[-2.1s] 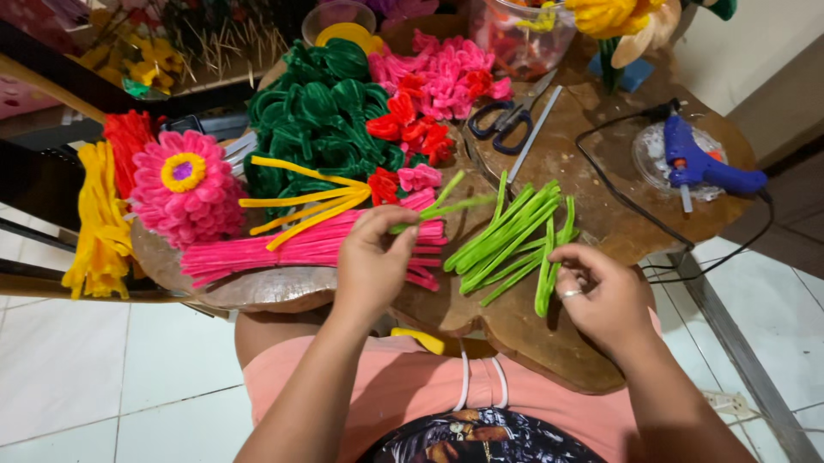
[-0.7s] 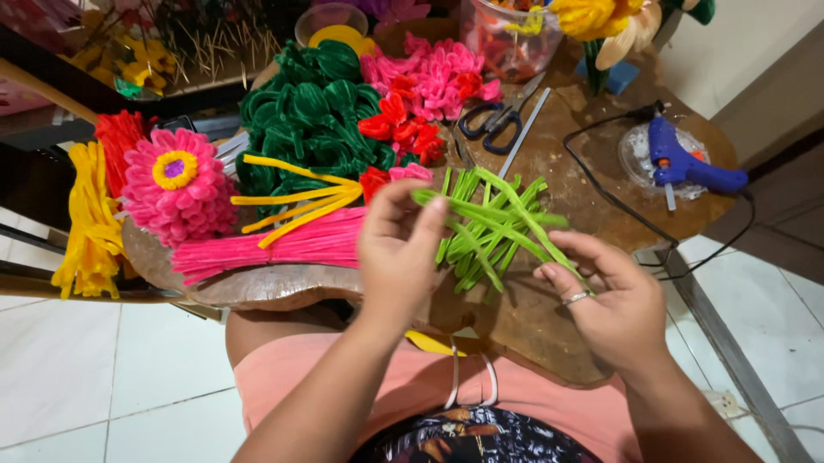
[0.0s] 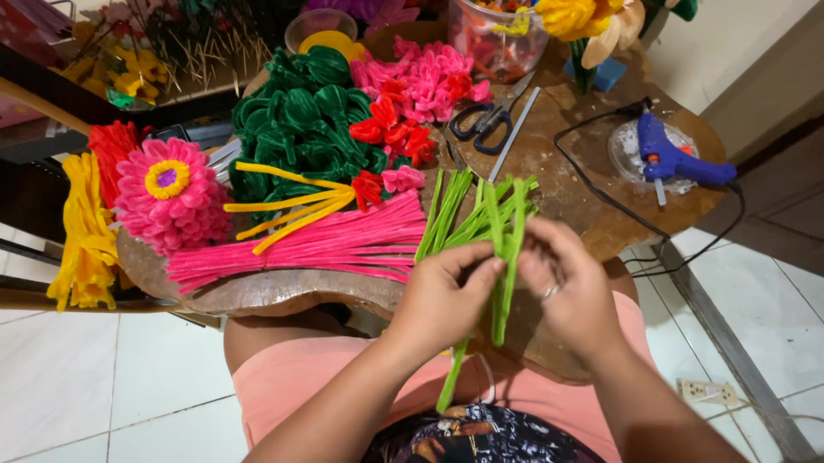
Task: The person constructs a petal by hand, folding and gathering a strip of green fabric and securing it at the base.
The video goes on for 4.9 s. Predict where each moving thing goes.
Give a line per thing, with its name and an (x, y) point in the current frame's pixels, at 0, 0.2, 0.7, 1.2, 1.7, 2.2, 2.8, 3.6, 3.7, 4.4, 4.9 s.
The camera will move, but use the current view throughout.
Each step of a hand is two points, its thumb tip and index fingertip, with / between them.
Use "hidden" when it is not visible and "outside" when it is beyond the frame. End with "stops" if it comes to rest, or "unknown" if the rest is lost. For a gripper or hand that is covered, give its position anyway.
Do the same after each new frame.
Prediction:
light green pipe cleaner bunch: (500, 264) (528, 293) (542, 272) (445, 201) (444, 220) (454, 236) (449, 241) (449, 249) (437, 255) (267, 243) (264, 245)
left hand: (503, 264)/(508, 245) (535, 303)/(538, 279) (542, 329)/(546, 281) (471, 231)/(487, 214) (476, 247)/(483, 231) (476, 254)/(475, 258) (479, 274)/(476, 278) (474, 277)/(466, 282) (452, 275)/(452, 276) (268, 242)/(278, 240) (269, 248)/(279, 250)
right hand: (520, 255)/(517, 219) (532, 209)/(498, 243) (597, 85)/(560, 141) (486, 271)/(488, 229) (490, 262)/(493, 258) (508, 268)/(490, 265) (493, 282)/(492, 269) (490, 299)/(479, 278) (487, 324)/(471, 302) (485, 245)/(477, 239) (444, 258)/(465, 247)

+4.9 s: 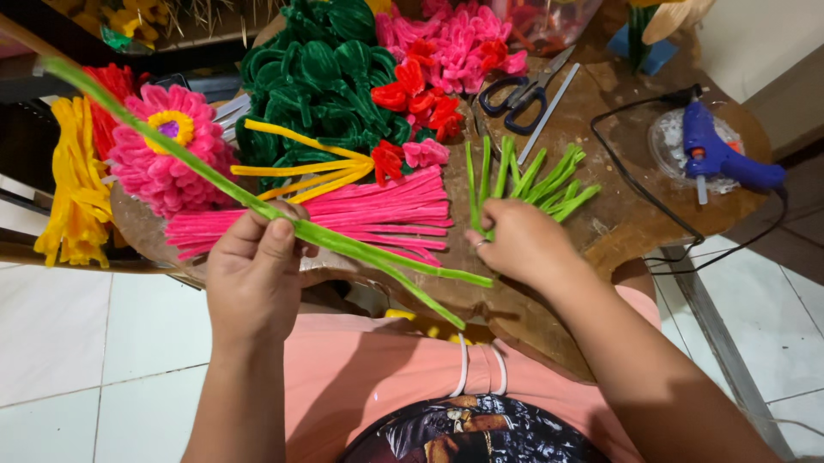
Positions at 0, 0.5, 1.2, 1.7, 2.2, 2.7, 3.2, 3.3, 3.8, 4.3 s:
light green pipe cleaner bunch: (277, 216) (291, 216) (407, 247) (466, 229) (445, 230) (446, 236) (360, 200) (344, 202) (364, 218) (352, 243)
light green pipe cleaner: (476, 183) (491, 187) (533, 198) (508, 237) (620, 305) hidden (589, 331) (610, 302) (655, 324) hidden
left hand: (282, 220)/(292, 222) (296, 220)/(308, 224) (425, 241)/(431, 236) (479, 236)/(487, 238) (466, 249)/(469, 256) (481, 267)/(481, 271) (393, 226)/(402, 213) (386, 232)/(398, 228) (397, 248)/(403, 245) (412, 278)/(417, 272)
right hand: (464, 243)/(486, 232) (460, 235)/(486, 230) (516, 226)/(517, 227) (495, 281)/(494, 252) (538, 232)/(534, 222) (536, 261)/(534, 238) unknown

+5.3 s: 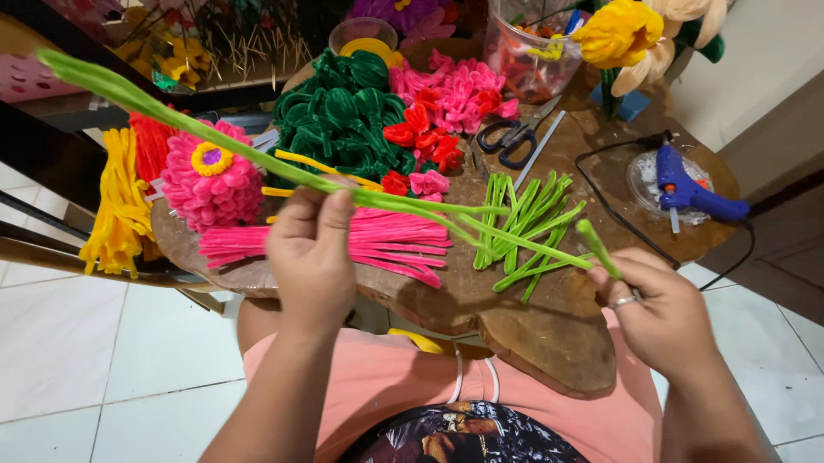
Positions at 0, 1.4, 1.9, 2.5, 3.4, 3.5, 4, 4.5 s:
light green pipe cleaner bunch: (309, 180) (472, 228) (472, 219) (479, 233) (504, 247) (506, 249) (506, 253) (514, 257)
light green pipe cleaner: (547, 251) (518, 248) (517, 242) hidden hidden hidden hidden hidden
left hand: (345, 194)/(350, 188) (497, 245)/(497, 239) (493, 233)/(491, 225) (492, 246)/(493, 267) (519, 270)/(528, 285) (525, 277)/(527, 295) (524, 284)/(520, 296) (533, 288)/(536, 293)
right hand: (598, 277)/(589, 283) (522, 270)/(512, 262) (536, 265)/(532, 260) (529, 298)/(511, 269) (530, 302)/(541, 281) (536, 301)/(545, 284) (529, 311)/(534, 291) (537, 304)/(540, 278)

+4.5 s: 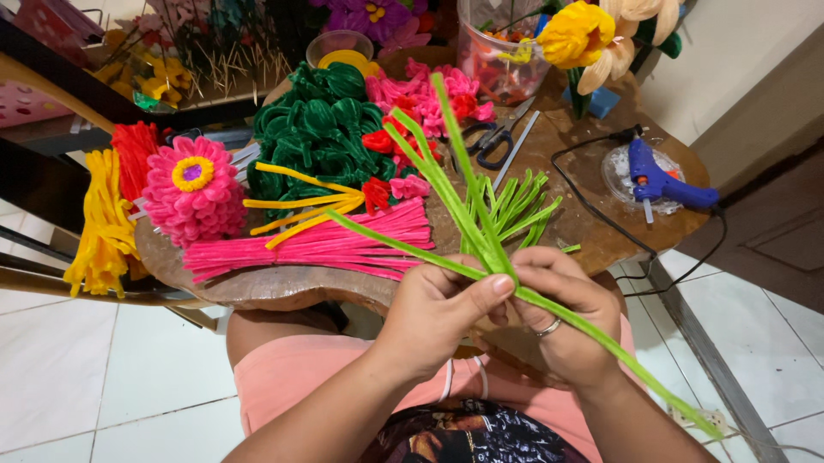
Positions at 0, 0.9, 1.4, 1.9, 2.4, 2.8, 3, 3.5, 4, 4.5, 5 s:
light green pipe cleaner bunch: (489, 255) (497, 263) (507, 272) (498, 275) (545, 232) (546, 228) (539, 231) (522, 239) (506, 239) (513, 261) (458, 278)
left hand: (507, 283)/(511, 288) (510, 296)/(514, 307) (523, 317)/(520, 327) (506, 317)/(504, 320) (515, 306)/(494, 312) (530, 321)/(494, 328) (525, 320)/(492, 329) (503, 300)/(482, 319) (514, 325)/(489, 334) (537, 343)/(532, 320) (484, 317)/(487, 306)
right hand: (514, 300)/(516, 274) (522, 314)/(521, 291) (531, 328)/(539, 312) (539, 326)/(525, 310) (490, 258)/(464, 257) (517, 239)/(501, 267) (510, 245)/(504, 277) (496, 275)/(490, 256) (470, 271)/(440, 261) (491, 238)/(472, 258) (546, 197)/(503, 172)

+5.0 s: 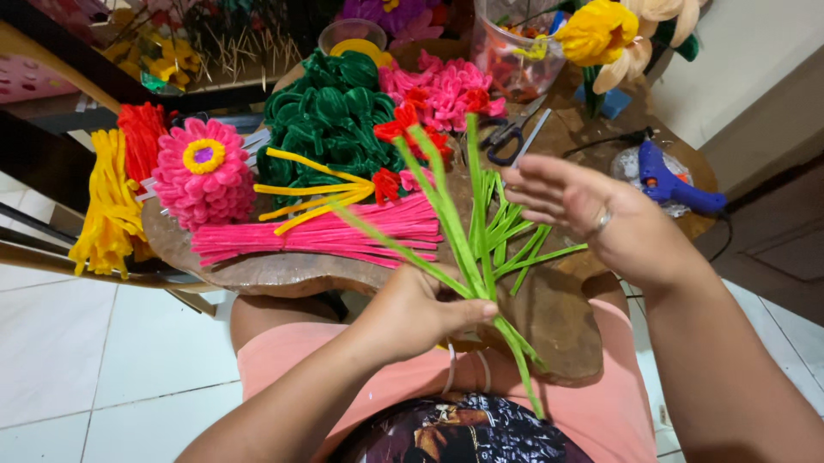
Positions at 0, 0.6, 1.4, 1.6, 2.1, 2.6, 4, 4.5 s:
light green pipe cleaner bunch: (470, 270) (439, 244) (445, 245) (452, 244) (459, 242) (465, 249) (479, 245) (490, 256)
left hand: (495, 310)/(497, 300) (471, 271)/(466, 277) (480, 266)/(479, 268) (486, 265)/(489, 257) (500, 262)/(490, 260) (505, 267)/(503, 251) (516, 261)/(509, 281) (531, 273)/(531, 257)
right hand: (567, 192)/(521, 166) (483, 302)/(494, 290) (514, 310)/(496, 278) (516, 294)/(499, 272) (514, 283)/(504, 270) (508, 277)/(515, 276) (536, 288)/(538, 262) (545, 287)/(531, 272)

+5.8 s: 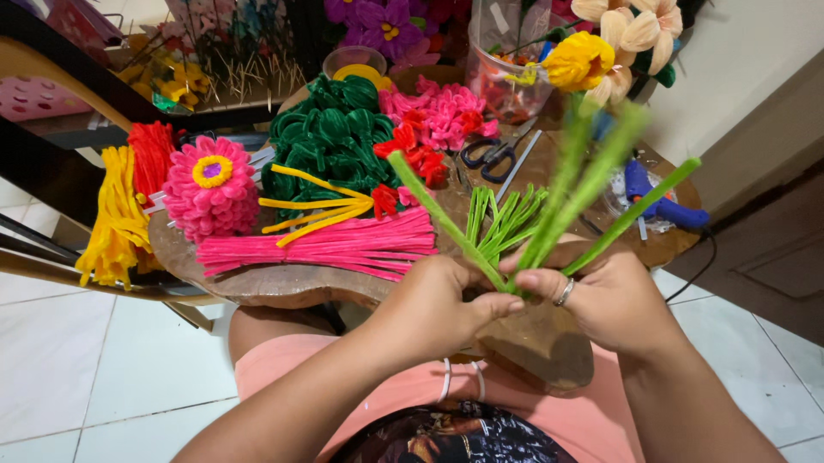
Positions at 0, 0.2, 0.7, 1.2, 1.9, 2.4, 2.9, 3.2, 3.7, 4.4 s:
light green pipe cleaner bunch: (543, 238) (542, 232) (531, 227) (600, 214) (587, 219) (594, 202) (600, 208) (593, 213) (572, 227) (501, 240)
left hand: (519, 306)/(512, 305) (521, 308)/(530, 287) (514, 315)/(497, 324) (503, 302)/(504, 287) (501, 257)/(505, 243) (513, 278)/(522, 275) (510, 284)/(517, 279) (506, 286)/(516, 295) (485, 300)/(488, 311) (494, 304)/(503, 313)
right hand: (520, 277)/(509, 265) (517, 280)/(514, 261) (505, 285)/(456, 262) (599, 196)/(545, 178) (537, 235)/(502, 211) (531, 230)/(514, 232) (528, 234)/(512, 232) (523, 236)/(510, 242) (544, 214)/(529, 222) (510, 284)/(464, 249)

